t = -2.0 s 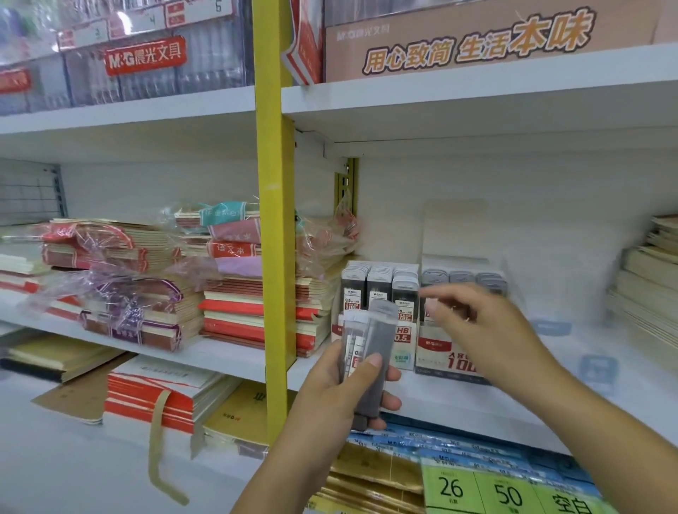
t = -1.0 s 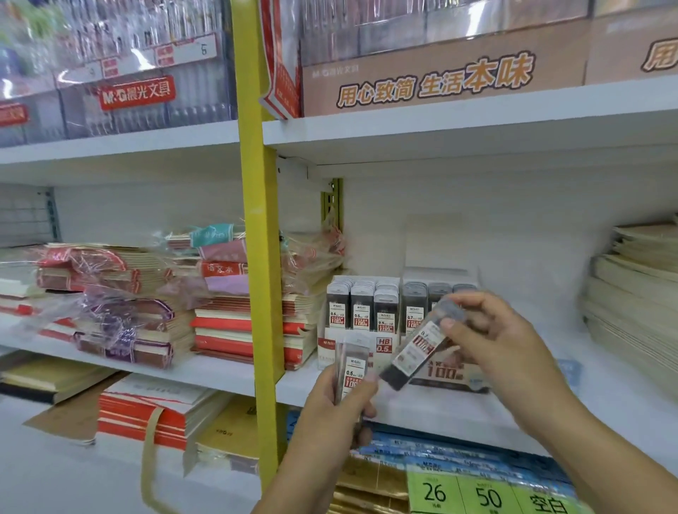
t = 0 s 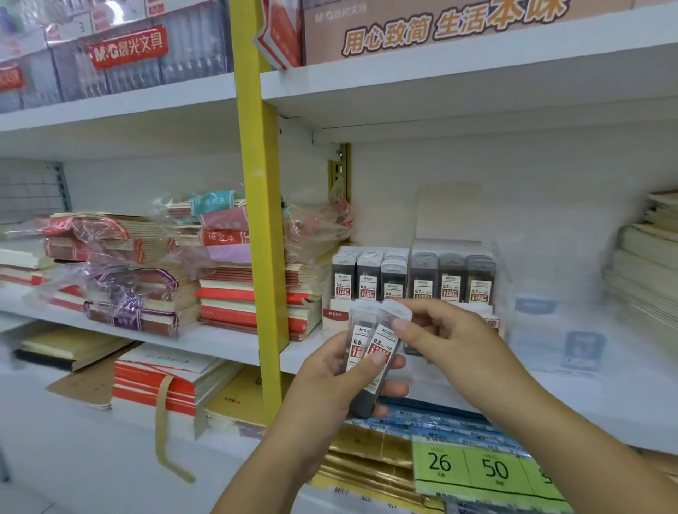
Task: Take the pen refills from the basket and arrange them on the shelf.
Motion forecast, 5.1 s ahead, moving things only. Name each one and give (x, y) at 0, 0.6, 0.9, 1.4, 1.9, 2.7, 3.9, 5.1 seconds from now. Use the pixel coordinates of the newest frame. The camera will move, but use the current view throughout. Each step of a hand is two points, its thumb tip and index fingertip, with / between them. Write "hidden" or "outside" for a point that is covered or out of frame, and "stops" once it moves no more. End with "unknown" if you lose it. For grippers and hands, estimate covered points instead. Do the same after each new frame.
pencil lead refill case: (379, 355) (415, 268) (397, 274) (397, 284) stops
pencil lead refill case: (358, 344) (342, 344) (323, 338) (334, 335) (401, 257) (353, 272) hidden hidden
left hand: (384, 348)/(389, 327) (343, 331)/(353, 312) (320, 326)/(330, 318) (326, 327)/(338, 322) (362, 326)/(351, 283) (355, 344)/(331, 295) outside outside
right hand: (392, 319)/(384, 304) (429, 256)/(430, 251) (390, 253)/(392, 240) (386, 256)/(384, 244) (406, 226)/(392, 218) (350, 240)/(347, 235) outside outside

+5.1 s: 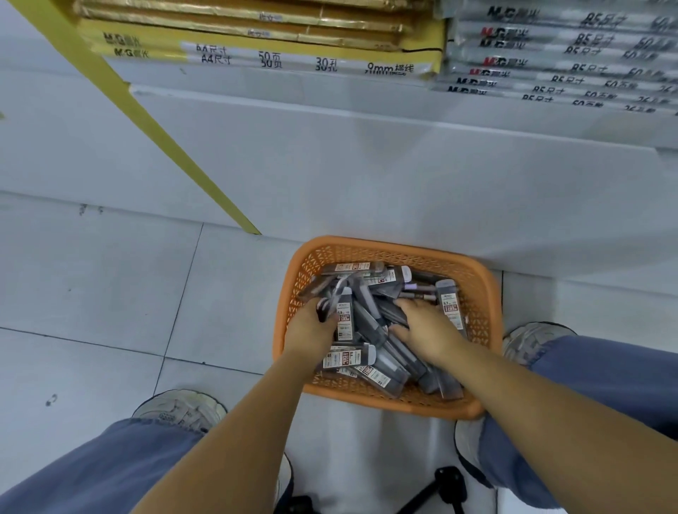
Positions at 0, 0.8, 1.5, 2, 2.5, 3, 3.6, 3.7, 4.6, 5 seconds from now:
left hand: (333, 310)/(332, 308) (413, 340)/(403, 319) unknown
right hand: (389, 323)/(392, 296) (417, 270)/(412, 255) unknown

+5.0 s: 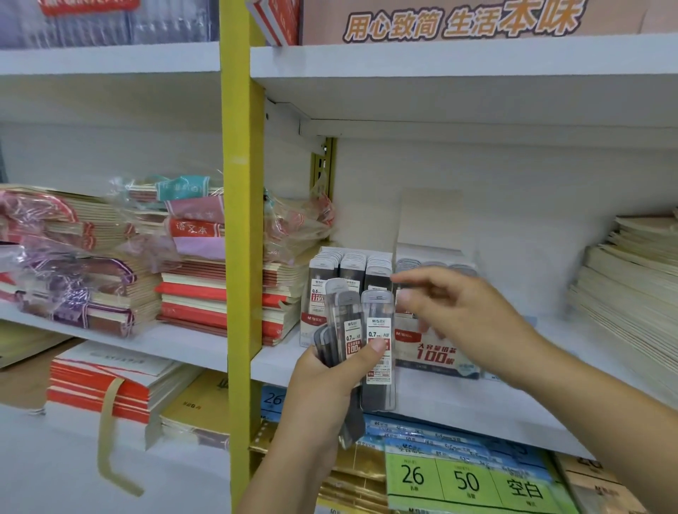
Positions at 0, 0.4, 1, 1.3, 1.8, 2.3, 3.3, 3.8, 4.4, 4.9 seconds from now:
pencil lead refill case: (377, 351) (462, 254) (461, 293) (466, 285) hidden hidden hidden hidden hidden hidden
pencil lead refill case: (351, 337) (353, 337) (378, 345) (392, 350) (444, 283) (461, 293) hidden hidden hidden hidden
pencil lead refill case: hidden hidden (360, 327) (368, 326) (371, 332) (377, 338) (344, 267) (319, 289) stops
pencil lead refill case: hidden hidden hidden hidden hidden hidden (288, 365) (272, 365) (333, 340) (359, 311)
pencil lead refill case: hidden hidden hidden hidden hidden hidden (271, 355) (249, 363) (287, 384) (295, 376)
left hand: (392, 342)/(373, 332) (380, 338)/(371, 354) (384, 355)/(390, 333) (394, 354)/(397, 335) (381, 345)/(385, 344) (383, 346)/(380, 337) (290, 332)/(305, 319) (273, 332)/(286, 324) (334, 365)/(327, 343) (320, 339)/(333, 337)
right hand: (396, 293)/(385, 276) (465, 239)/(473, 217) (438, 270)/(432, 249) (384, 322)/(376, 284) (441, 265)/(441, 255) (439, 269)/(432, 251) (348, 250)/(351, 232) (321, 269)/(315, 248) (345, 298)/(336, 300) (379, 271)/(380, 259)

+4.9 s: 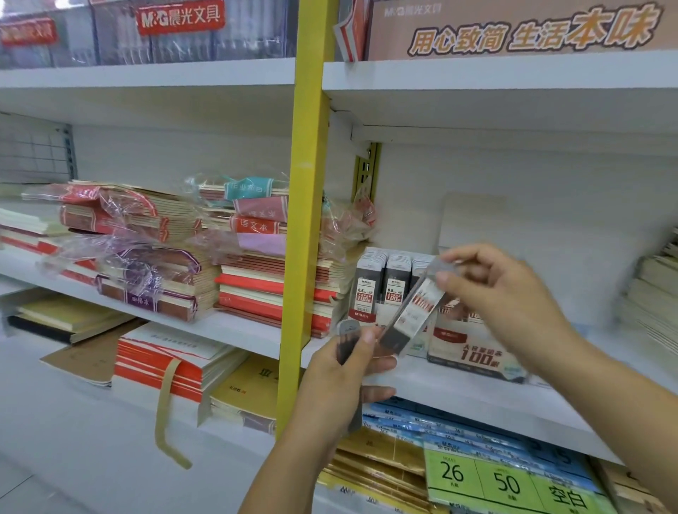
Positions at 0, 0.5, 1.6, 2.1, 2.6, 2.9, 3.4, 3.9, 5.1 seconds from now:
pencil lead refill case: (418, 307) (507, 283) (525, 297) hidden hidden hidden hidden hidden hidden
pencil lead refill case: (349, 366) (407, 340) (456, 372) (493, 337) (531, 297) (515, 304) hidden hidden hidden
left hand: (373, 333)/(384, 332) (421, 334)/(428, 334) (463, 351)/(470, 349) (477, 357)/(476, 335) (476, 361)/(451, 299) (467, 362)/(449, 302) outside outside outside
right hand: (434, 272)/(436, 261) (505, 259)/(508, 248) (452, 327)/(440, 322) (507, 313)/(497, 292) (527, 277)/(531, 264) (510, 276)/(505, 267) outside outside outside

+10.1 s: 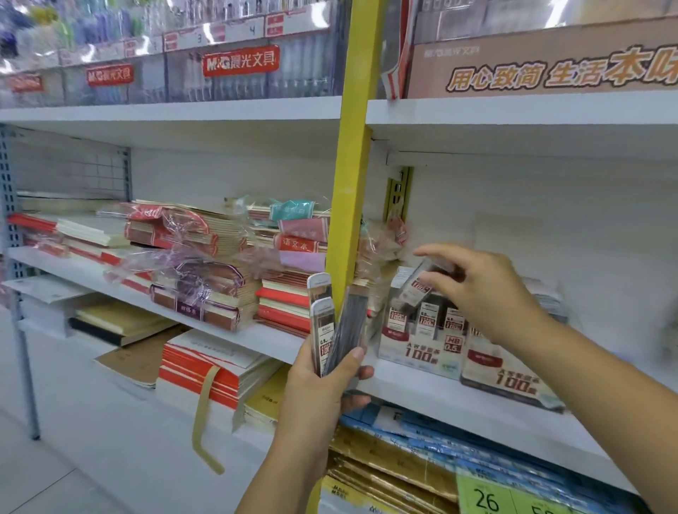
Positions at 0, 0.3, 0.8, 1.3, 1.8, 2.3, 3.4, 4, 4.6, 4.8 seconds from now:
pencil lead refill case: (418, 284) (397, 310) (400, 305) (400, 305) (400, 305) (400, 305) (400, 305) hidden hidden hidden
pencil lead refill case: (349, 331) (342, 328) (395, 358) (451, 402) (435, 397) (569, 290) (571, 330) (571, 330) hidden hidden
pencil lead refill case: hidden hidden hidden (422, 375) (387, 352) (430, 340) (478, 379) (484, 419) (493, 317) (486, 321)
pencil lead refill case: (323, 337) (317, 337) (365, 358) (403, 381) (360, 360) (402, 348) (437, 372) (420, 363) (409, 360) (404, 360)
pencil lead refill case: (319, 287) (312, 289) (369, 306) (412, 340) (360, 308) hidden (451, 333) (429, 318) (427, 325) (425, 327)
left hand: (358, 347)/(341, 326) (351, 346)/(336, 327) (416, 388)/(395, 356) (429, 406)/(422, 384) (404, 377)/(392, 356) (434, 358)/(431, 350) (474, 384)/(473, 380) (467, 386)/(457, 378) (426, 357)/(428, 356) (424, 359)/(431, 355)
right hand: (419, 274)/(408, 249) (388, 289)/(398, 278) (404, 350)/(413, 322) (449, 373)/(460, 355) (445, 407)/(453, 380) (564, 284)/(606, 251) (491, 353)/(485, 345) (486, 432)/(459, 372) (487, 308)/(487, 274) (478, 309)/(479, 287)

